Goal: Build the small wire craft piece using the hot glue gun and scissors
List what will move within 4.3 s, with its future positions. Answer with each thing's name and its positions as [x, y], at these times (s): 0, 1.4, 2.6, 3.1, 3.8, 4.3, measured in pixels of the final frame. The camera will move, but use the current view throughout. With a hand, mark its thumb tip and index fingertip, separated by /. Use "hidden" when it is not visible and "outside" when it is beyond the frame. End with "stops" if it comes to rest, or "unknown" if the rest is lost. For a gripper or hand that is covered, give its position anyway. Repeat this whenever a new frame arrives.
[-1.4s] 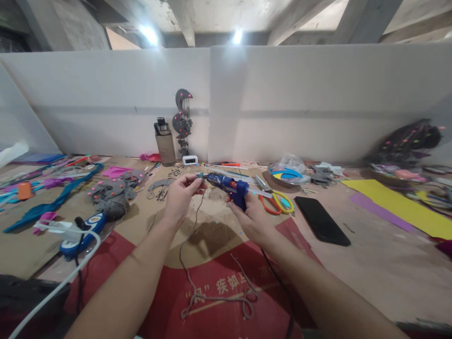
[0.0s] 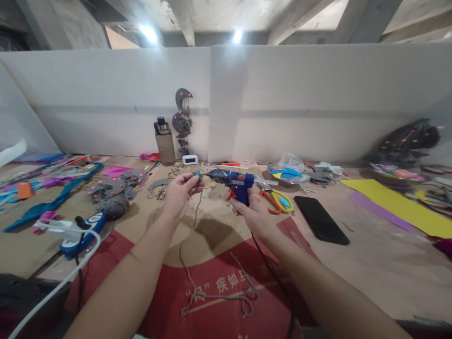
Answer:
small teal yarn-wrapped craft piece: [198, 175] [219, 191] [224, 194] [226, 197] stops
left hand: [200, 177]/[196, 177] [219, 189]/[217, 188] [227, 198]/[226, 194] [224, 197]/[224, 194] [223, 200]/[221, 201] [226, 201]/[222, 200]
right hand: [231, 199]/[231, 191] [223, 190]/[225, 194] [228, 192]/[230, 196] [229, 194]/[232, 199] [224, 200]/[226, 203] [225, 199]/[227, 202]

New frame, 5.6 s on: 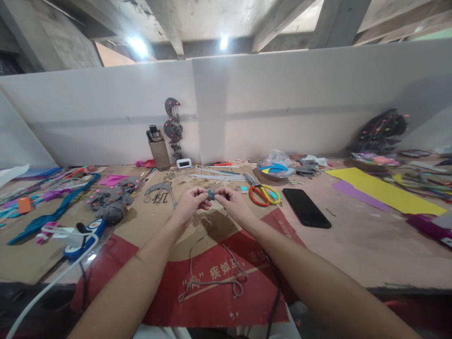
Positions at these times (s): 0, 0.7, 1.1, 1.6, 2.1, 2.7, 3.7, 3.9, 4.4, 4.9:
small teal yarn-wrapped craft piece: [210, 195] [214, 197] [211, 199] [204, 196] [199, 194] stops
left hand: [212, 194]/[208, 194] [214, 198]/[212, 198] [211, 200]/[209, 201] [201, 196]/[201, 197] [197, 195]/[196, 196] [194, 192]/[192, 193] stops
right hand: [215, 196]/[215, 196] [218, 196]/[218, 199] [214, 199]/[214, 201] [219, 198]/[216, 193] [216, 196]/[209, 196] [211, 198]/[205, 201] [203, 210]/[207, 217] [205, 212]/[201, 214] [208, 217]/[204, 216] [209, 216]/[204, 217]

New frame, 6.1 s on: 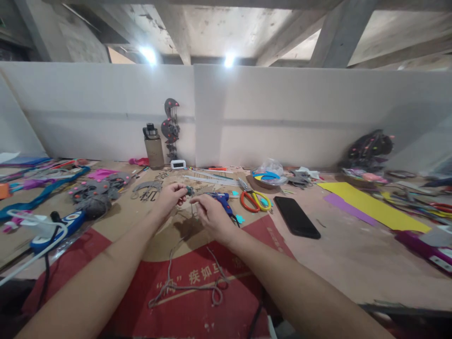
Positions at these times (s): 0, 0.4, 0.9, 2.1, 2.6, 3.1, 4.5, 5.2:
blue hot glue gun: [220, 199] [220, 199] [220, 199] [218, 187] [220, 184] [211, 179] [206, 184] [204, 187]
right hand: [198, 206]/[189, 205] [201, 195]/[204, 191] [199, 203]/[199, 200] [220, 198]/[220, 194] [221, 197]/[220, 191] [211, 193]/[210, 186] [209, 197]/[209, 184] [207, 198]/[206, 189]

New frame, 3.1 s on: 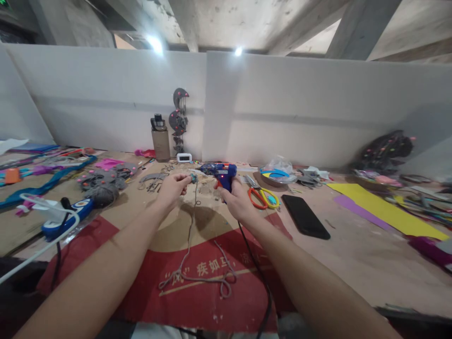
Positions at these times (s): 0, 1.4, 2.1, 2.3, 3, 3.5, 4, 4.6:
blue hot glue gun: [221, 172] [216, 178] [213, 181] [213, 180] [227, 191] [238, 192] hidden hidden
small teal yarn-wrapped craft piece: [194, 178] [195, 178] [195, 178] [193, 177] [201, 178] [207, 185] [212, 189] [209, 196]
left hand: [195, 176]/[192, 180] [196, 177]/[194, 179] [194, 178]/[193, 179] [193, 177]/[192, 179] [201, 180]/[197, 181] [208, 185]/[203, 186] [213, 193]/[208, 194] [210, 188]/[206, 195]
right hand: [220, 186]/[218, 180] [217, 190]/[217, 177] [215, 192]/[214, 183] [216, 191]/[213, 179] [225, 194]/[232, 195] [209, 192]/[211, 188] [214, 190]/[216, 189] [213, 194]/[211, 193]

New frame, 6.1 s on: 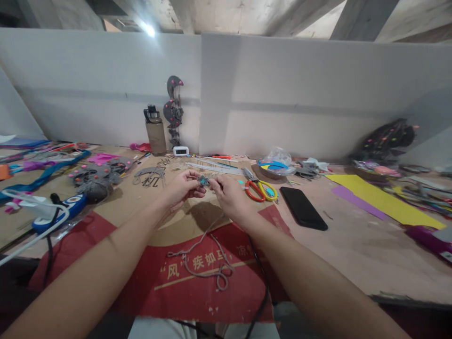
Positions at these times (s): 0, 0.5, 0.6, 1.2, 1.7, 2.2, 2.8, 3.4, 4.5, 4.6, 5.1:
left hand: [204, 184]/[200, 177] [205, 184]/[201, 179] [206, 184]/[201, 180] [211, 186]/[203, 183] [213, 188]/[211, 186] [215, 188]/[213, 190] [209, 187]/[208, 191] [208, 185]/[204, 189] [208, 185]/[205, 186] [208, 186]/[205, 186] [212, 186]/[209, 184]
right hand: [210, 180]/[213, 191] [211, 182]/[212, 186] [212, 180]/[212, 187] [211, 179]/[212, 190] [211, 178]/[212, 192] [211, 179]/[216, 194] [210, 177]/[210, 195] [210, 184]/[208, 185] [211, 185]/[210, 181] [212, 184]/[210, 183] [213, 183]/[212, 185]

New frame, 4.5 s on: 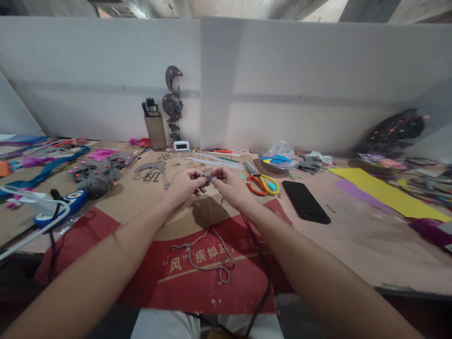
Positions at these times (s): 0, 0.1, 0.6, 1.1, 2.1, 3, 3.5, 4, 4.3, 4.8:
right hand: [212, 179]/[211, 176] [213, 178]/[211, 177] [214, 177]/[213, 179] [215, 176]/[214, 180] [213, 176]/[214, 177] [214, 173]/[216, 186] [213, 175]/[215, 186] [213, 173]/[211, 185] [209, 177]/[209, 184] [214, 174]/[213, 181]

